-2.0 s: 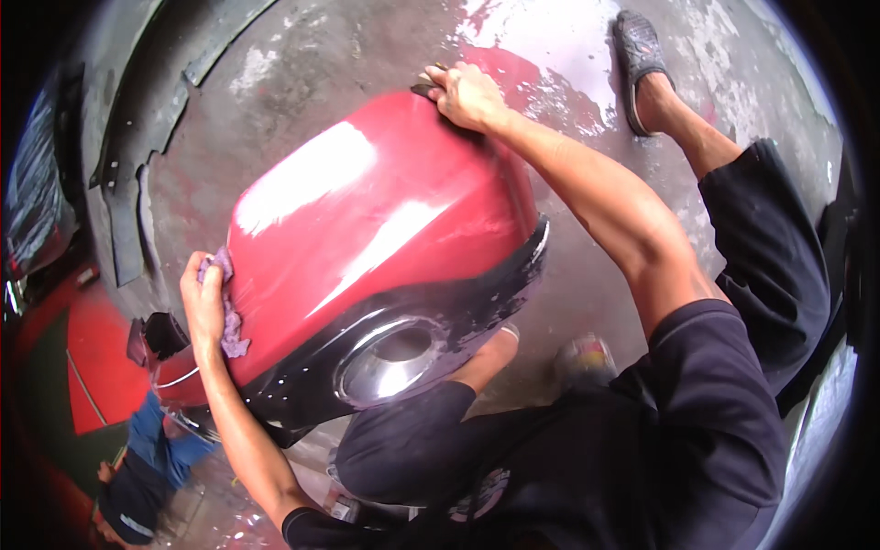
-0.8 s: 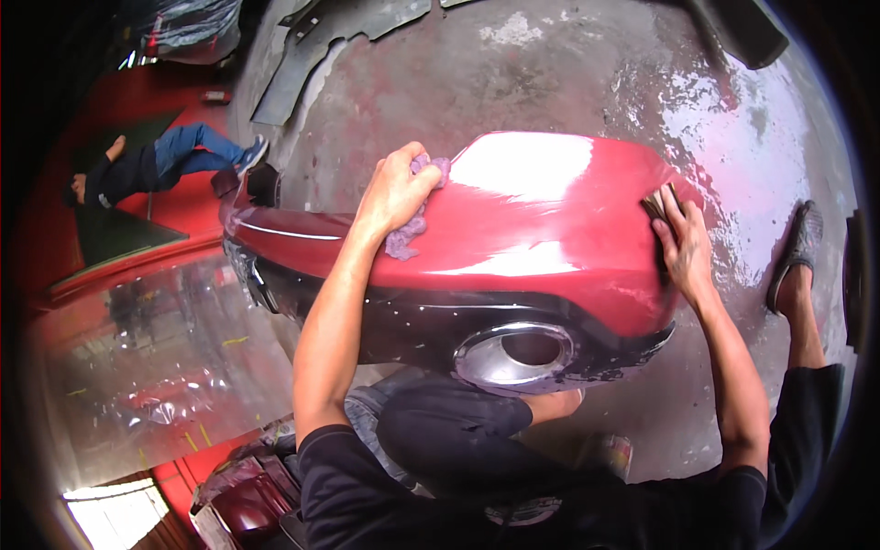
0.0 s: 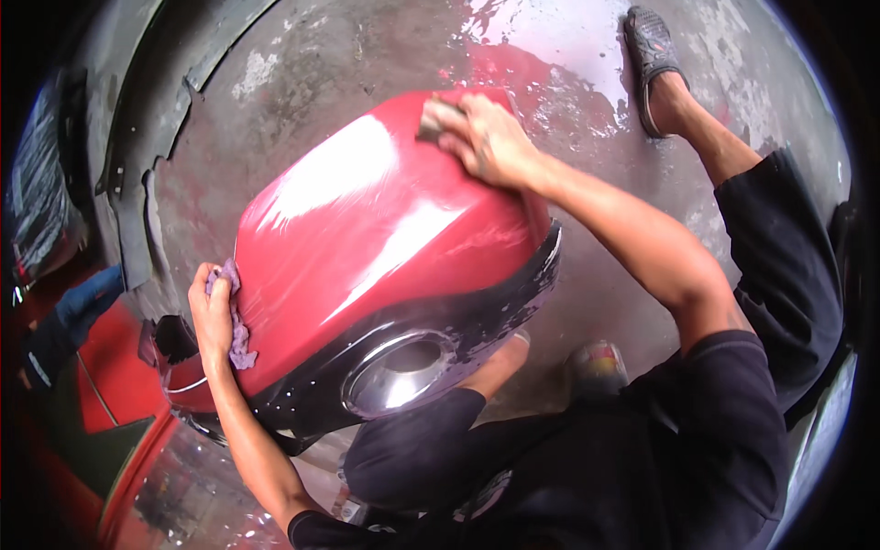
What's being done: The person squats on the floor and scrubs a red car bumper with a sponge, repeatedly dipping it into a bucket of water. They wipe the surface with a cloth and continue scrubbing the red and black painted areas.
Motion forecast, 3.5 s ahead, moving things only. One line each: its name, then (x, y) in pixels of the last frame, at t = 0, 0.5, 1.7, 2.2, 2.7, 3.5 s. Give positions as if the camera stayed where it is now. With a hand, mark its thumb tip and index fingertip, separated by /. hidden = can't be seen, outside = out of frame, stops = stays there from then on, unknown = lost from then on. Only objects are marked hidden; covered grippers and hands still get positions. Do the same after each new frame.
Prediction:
sanding sponge block: (433, 126) (436, 89) (478, 144) (491, 82) (513, 39) (706, 265)
purple cloth: (234, 316) (234, 314) (232, 323) (231, 310) (323, 274) (495, 217)
left hand: (222, 276)/(224, 281) (221, 276)/(224, 278) (218, 281)/(221, 284) (221, 273)/(223, 276) (371, 168)/(347, 150) (491, 182)/(479, 158)
right hand: (445, 130)/(433, 102) (446, 109)/(434, 84) (490, 145)/(479, 123) (499, 93)/(496, 81) (523, 55)/(507, 22) (727, 296)/(708, 249)

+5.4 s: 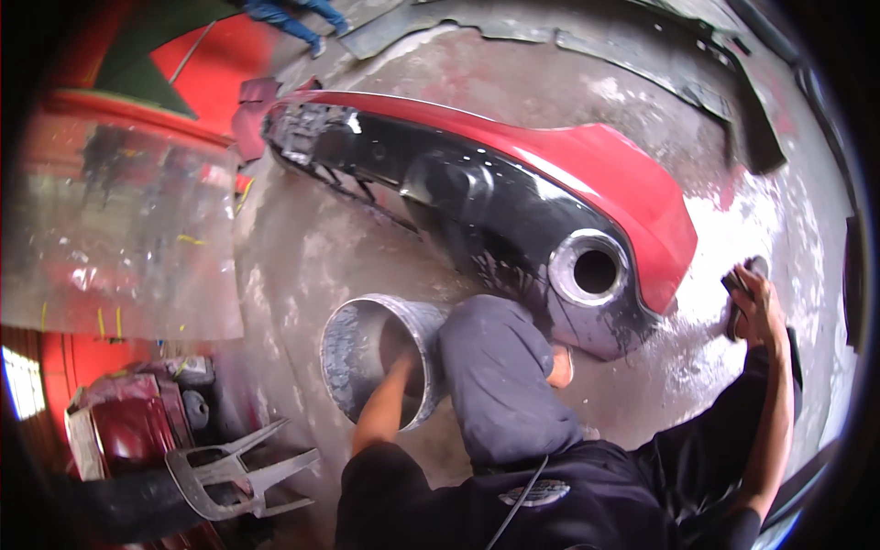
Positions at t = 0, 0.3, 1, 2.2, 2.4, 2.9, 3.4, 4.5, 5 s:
sanding sponge block: (734, 283) (734, 289) (726, 288) (717, 295) (718, 294) (721, 293) (720, 303) (623, 163) (592, 131)
purple cloth: hidden hidden (514, 168) (623, 141) (670, 200) (583, 152) (606, 174) (537, 148) (537, 147)
left hand: (421, 351)/(418, 343) (410, 340)/(412, 329) (543, 138)/(533, 123) (627, 163)/(629, 141) (663, 215)/(669, 204) (587, 169)/(587, 155) (620, 166)/(622, 147) (565, 128)/(567, 137) (568, 132)/(571, 141)
right hand: (740, 302)/(740, 271) (736, 303)/(736, 272) (729, 311)/(728, 274) (720, 321)/(721, 288) (721, 318)/(722, 285) (721, 312)/(723, 291) (722, 334)/(724, 294) (624, 179)/(620, 158) (605, 152)/(602, 129)

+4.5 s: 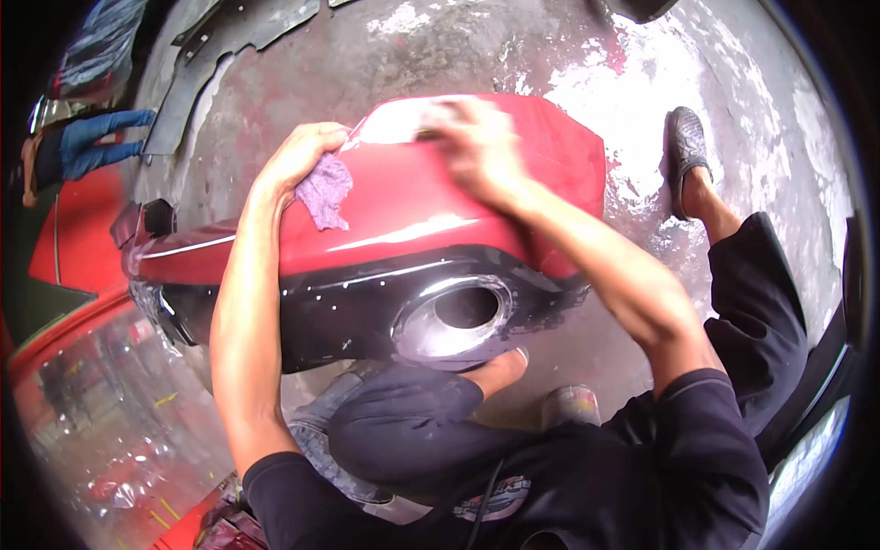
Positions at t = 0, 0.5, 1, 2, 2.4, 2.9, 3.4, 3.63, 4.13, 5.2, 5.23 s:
sanding sponge block: (437, 124) (371, 119) (496, 95) (356, 144) (365, 131) (501, 99) (462, 136) (461, 145) (505, 156) (321, 185) (350, 180)
purple cloth: (325, 188) (318, 195) (325, 195) (320, 187) (322, 185) (330, 188) (328, 188) (293, 207) (298, 204) (288, 211) (296, 211)
left hand: (340, 138)/(353, 142) (342, 144)/(357, 146) (340, 144)/(354, 143) (325, 131)/(342, 134) (321, 133)/(337, 137) (329, 129)/(340, 138) (330, 141)/(334, 144) (289, 183)/(309, 173) (308, 173)/(330, 167) (304, 154)/(313, 157) (303, 156)/(311, 160)
right hand: (451, 144)/(430, 121) (405, 128)/(381, 106) (477, 112)/(456, 95) (399, 154)/(365, 134) (418, 135)/(381, 115) (488, 111)/(470, 90) (470, 152)/(452, 125) (469, 162)/(449, 137) (492, 176)/(468, 142) (364, 191)/(325, 172) (387, 184)/(349, 164)

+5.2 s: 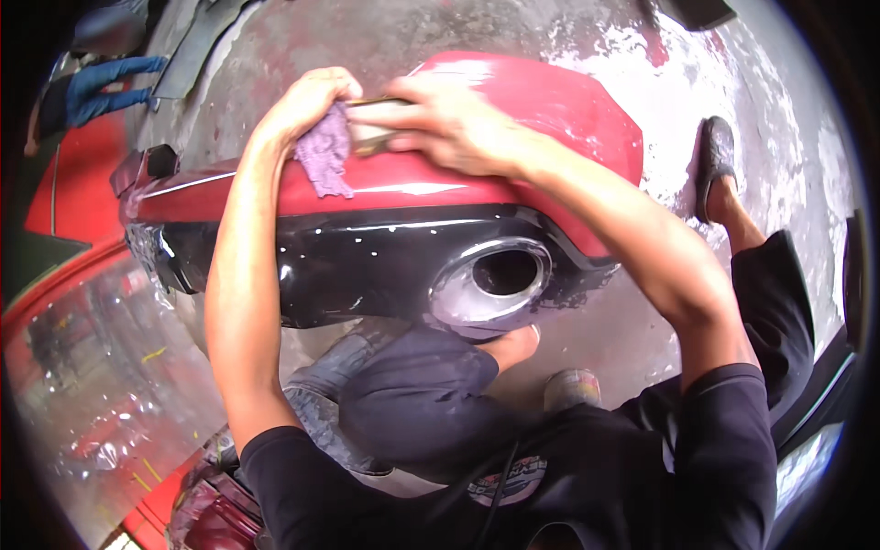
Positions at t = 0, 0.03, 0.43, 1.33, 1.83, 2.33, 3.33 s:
sanding sponge block: (374, 125) (409, 125) (412, 120) (422, 93) (383, 122) (558, 112) (766, 203)
purple cloth: (325, 151) (333, 152) (335, 152) (346, 147) (332, 153) (320, 151) (388, 165)
left hand: (353, 92)/(361, 98) (351, 95)/(359, 100) (356, 91)/(360, 99) (364, 84)/(367, 87) (354, 90)/(359, 90) (353, 90)/(357, 93) (402, 126)/(377, 91)
right hand: (420, 139)/(381, 112) (448, 136)/(411, 108) (444, 128)/(407, 101) (439, 110)/(402, 85) (421, 126)/(383, 100) (549, 133)/(531, 103) (767, 228)/(762, 168)

